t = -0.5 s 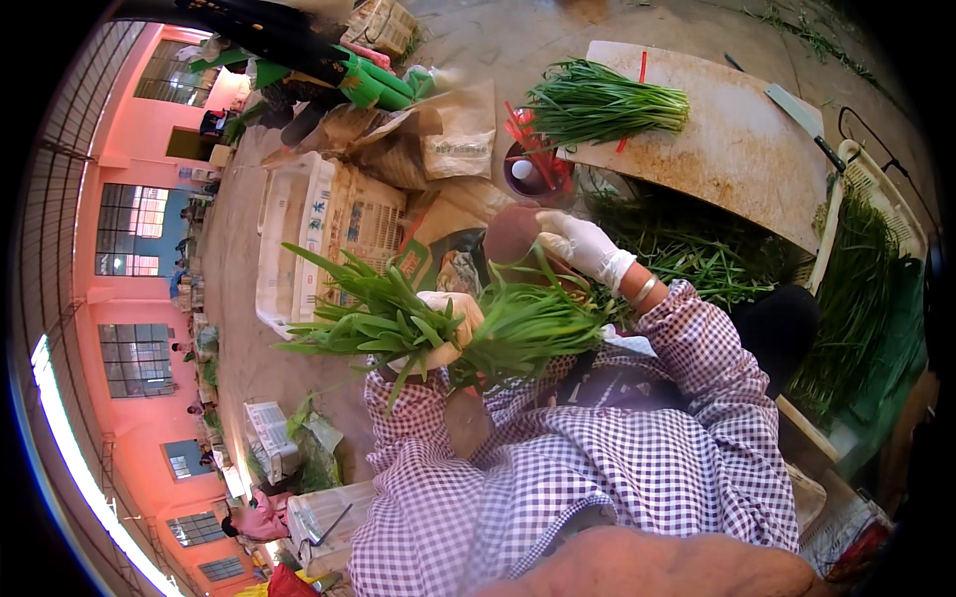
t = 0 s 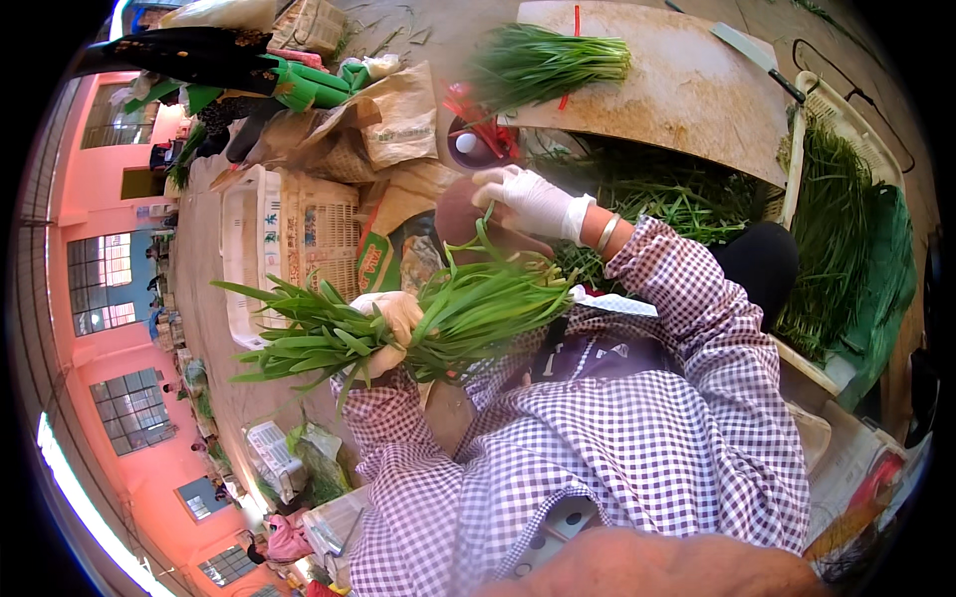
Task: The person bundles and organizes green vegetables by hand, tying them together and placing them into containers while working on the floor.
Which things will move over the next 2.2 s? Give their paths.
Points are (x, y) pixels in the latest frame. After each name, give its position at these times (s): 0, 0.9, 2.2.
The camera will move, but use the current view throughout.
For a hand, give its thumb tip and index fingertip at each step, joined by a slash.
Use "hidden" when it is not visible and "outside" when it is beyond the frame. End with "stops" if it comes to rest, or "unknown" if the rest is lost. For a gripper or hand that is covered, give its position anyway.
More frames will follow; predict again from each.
loose bunch of green chives: (426, 321) (438, 275) (438, 282)
left hand: (410, 334)/(383, 341) (337, 288)/(339, 267) (350, 274)/(359, 257)
right hand: (506, 221)/(475, 211) (546, 163)/(548, 160) (526, 227)/(523, 228)

